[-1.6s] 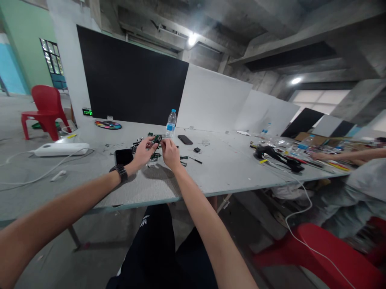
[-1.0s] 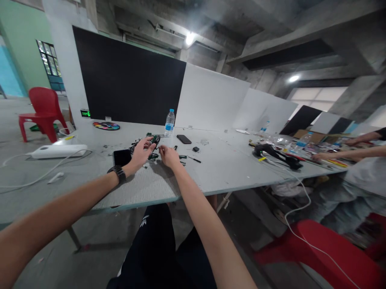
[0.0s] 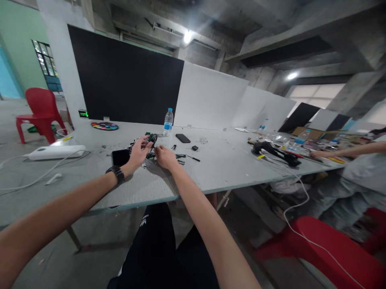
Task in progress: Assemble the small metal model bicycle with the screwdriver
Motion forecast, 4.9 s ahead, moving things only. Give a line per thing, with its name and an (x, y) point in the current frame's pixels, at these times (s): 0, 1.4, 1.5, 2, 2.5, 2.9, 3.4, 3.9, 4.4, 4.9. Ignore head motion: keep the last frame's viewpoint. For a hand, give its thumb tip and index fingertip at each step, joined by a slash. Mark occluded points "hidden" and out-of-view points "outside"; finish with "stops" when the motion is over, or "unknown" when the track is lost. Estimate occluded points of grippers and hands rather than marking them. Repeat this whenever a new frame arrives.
left hand: (152, 141)/(150, 137) (155, 145)/(157, 141) (155, 145)/(157, 142) (154, 145)/(153, 142) stops
right hand: (154, 151)/(155, 152) (160, 141)/(158, 139) (159, 141)/(157, 137) (158, 142)/(157, 140) (158, 143)/(156, 139) (158, 143)/(155, 140) (158, 143)/(155, 142) (155, 144)/(153, 140) (155, 144)/(153, 142) (157, 141)/(154, 139)

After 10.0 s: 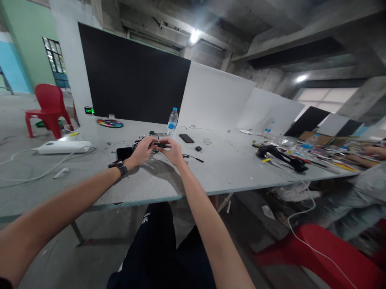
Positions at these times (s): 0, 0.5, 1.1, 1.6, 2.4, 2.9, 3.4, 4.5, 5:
small green metal model bicycle: (157, 146) (157, 146) (158, 144) (162, 138) (159, 143) (158, 143) (156, 144) (158, 142) (158, 142)
left hand: (155, 145)/(158, 143) (156, 145)/(157, 143) (157, 144)/(157, 140) (154, 139)/(149, 134) (157, 142)/(155, 146) (155, 142)/(153, 145) stops
right hand: (156, 146)/(158, 143) (157, 144)/(159, 144) (163, 141)/(163, 142) (179, 133)/(178, 136) (176, 135)/(174, 140) (173, 137)/(173, 141) (167, 143)/(167, 145) (171, 136)/(171, 138) (173, 135)/(172, 137)

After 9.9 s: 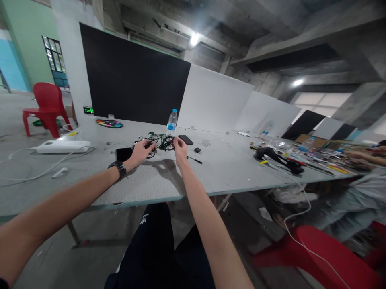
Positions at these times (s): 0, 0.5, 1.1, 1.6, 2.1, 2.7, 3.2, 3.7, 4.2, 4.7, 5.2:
small green metal model bicycle: (160, 144) (160, 144) (159, 144) (156, 142) (157, 143) (157, 143) (157, 143) (160, 151) (157, 160) stops
small black bicycle part: hidden hidden hidden hidden (183, 162) (181, 160) (178, 145) (174, 147) (168, 151) (173, 145) (171, 148)
right hand: (174, 135)/(172, 140) (176, 135)/(173, 141) (175, 136)/(172, 142) (169, 139)/(167, 141) (186, 156)/(184, 155) (180, 161)/(182, 163) (177, 140)/(176, 143) (174, 140)/(173, 143) (168, 146)/(166, 148) (172, 144)/(172, 142) (169, 147)/(167, 145)

